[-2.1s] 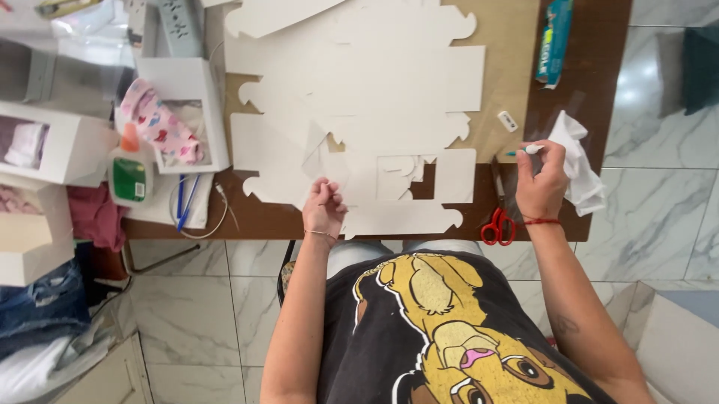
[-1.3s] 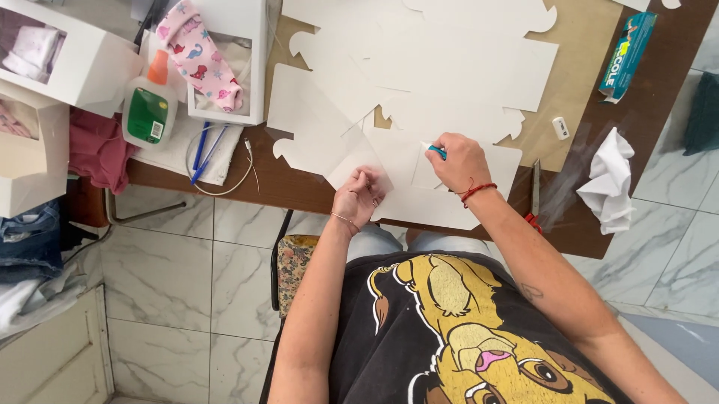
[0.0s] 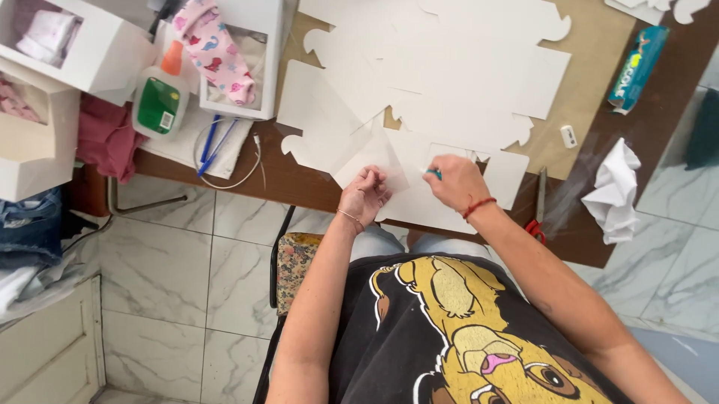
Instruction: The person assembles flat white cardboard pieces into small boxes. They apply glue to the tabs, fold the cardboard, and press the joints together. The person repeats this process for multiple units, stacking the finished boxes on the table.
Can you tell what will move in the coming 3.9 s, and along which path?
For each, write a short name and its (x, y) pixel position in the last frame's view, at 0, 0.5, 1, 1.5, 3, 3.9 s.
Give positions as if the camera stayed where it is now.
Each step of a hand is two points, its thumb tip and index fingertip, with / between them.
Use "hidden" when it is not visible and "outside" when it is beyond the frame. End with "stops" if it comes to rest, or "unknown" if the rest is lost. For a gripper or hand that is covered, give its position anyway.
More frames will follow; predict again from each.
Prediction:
small teal glue tube: (434, 173) (433, 193) (464, 200) (492, 206) (457, 147) (508, 156)
right hand: (425, 175)/(430, 174) (427, 196)/(431, 195) (457, 204)/(460, 201) (484, 207)/(486, 205) (446, 149)/(450, 145) (497, 156)/(499, 150)

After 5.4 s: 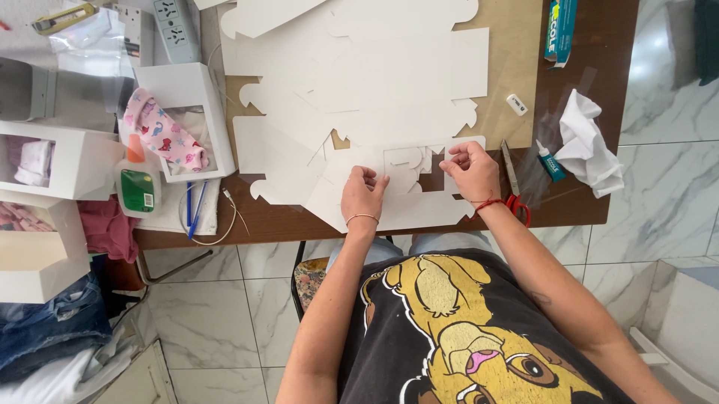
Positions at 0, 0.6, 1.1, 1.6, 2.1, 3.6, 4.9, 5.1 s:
white cloth: (588, 144) (588, 144) (588, 144) (588, 144) (588, 144) (422, 148) (439, 201) (431, 201)
left hand: (387, 178)/(374, 179) (385, 179)/(367, 179) (384, 182)/(363, 177) (383, 182)/(363, 178) (386, 183)/(372, 178) (397, 188)/(408, 169) (392, 182)/(409, 169) (388, 175)/(401, 165)
right hand: (445, 163)/(452, 153) (442, 164)/(455, 155) (441, 170)/(454, 163) (440, 169)/(451, 165) (460, 158)/(464, 155) (401, 148)/(398, 141) (406, 199)/(404, 190) (411, 202)/(407, 192)

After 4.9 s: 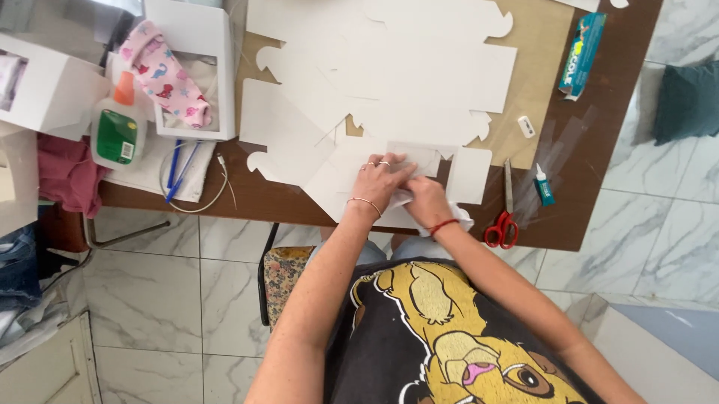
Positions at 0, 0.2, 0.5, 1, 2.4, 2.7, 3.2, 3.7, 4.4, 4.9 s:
clear plastic window sheet: (424, 168) (424, 168) (424, 168) (424, 168) (424, 168) (424, 168) (424, 168) (426, 172) (433, 175) outside
white cloth: (433, 206) (425, 205) (455, 211) (410, 181) (405, 166) (449, 177) (580, 188) (572, 179) stops
flat white cardboard box blank: (430, 110) (430, 110) (430, 110) (430, 110) (430, 110) (430, 110) (430, 110) (430, 112) (471, 108) outside
left hand: (398, 178)/(417, 168) (395, 171)/(410, 162) (397, 173)/(410, 167) (396, 228)/(401, 210) (402, 229)/(405, 193) (410, 229)/(408, 188) (337, 183)/(328, 167) (358, 183)/(342, 174) (366, 182)/(360, 156) outside
right hand: (403, 199)/(402, 190) (407, 202)/(405, 192) (448, 208)/(449, 199) (387, 181)/(381, 180) (388, 159)/(389, 150) (443, 161)/(445, 156) (596, 172)/(614, 161) (483, 186)/(496, 173) (487, 196)/(493, 185) (475, 186)/(474, 178)

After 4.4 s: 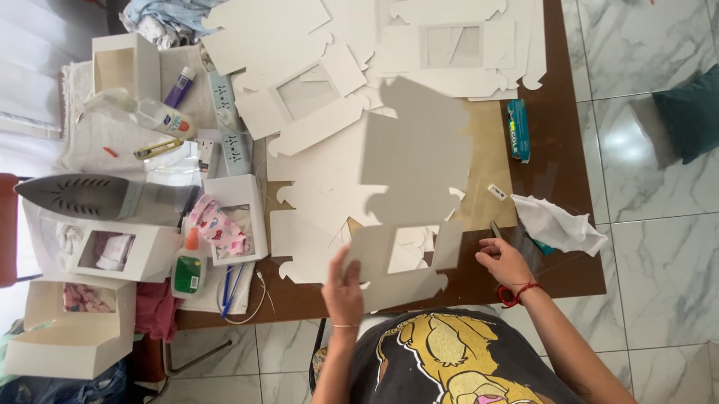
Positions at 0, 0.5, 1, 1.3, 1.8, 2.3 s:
clear plastic window sheet: (413, 248) (335, 98) (340, 98) (340, 98) hidden hidden
flat white cardboard box blank: (413, 196) (320, 61) (318, 119) stops
flat white cardboard box blank: (354, 191) (354, 191) (375, 181) (369, 181) (375, 188) (406, 202)
left hand: (358, 265)/(349, 247) (280, 110)/(258, 95) (384, 280)/(383, 270) (375, 310)/(364, 261) (378, 295)/(391, 281) (379, 317)/(378, 270)
right hand: (477, 255)/(483, 244) (461, 249)/(461, 242) (437, 209)/(448, 207) (426, 214)/(433, 210) (415, 236)/(417, 242) (451, 251)/(453, 237)

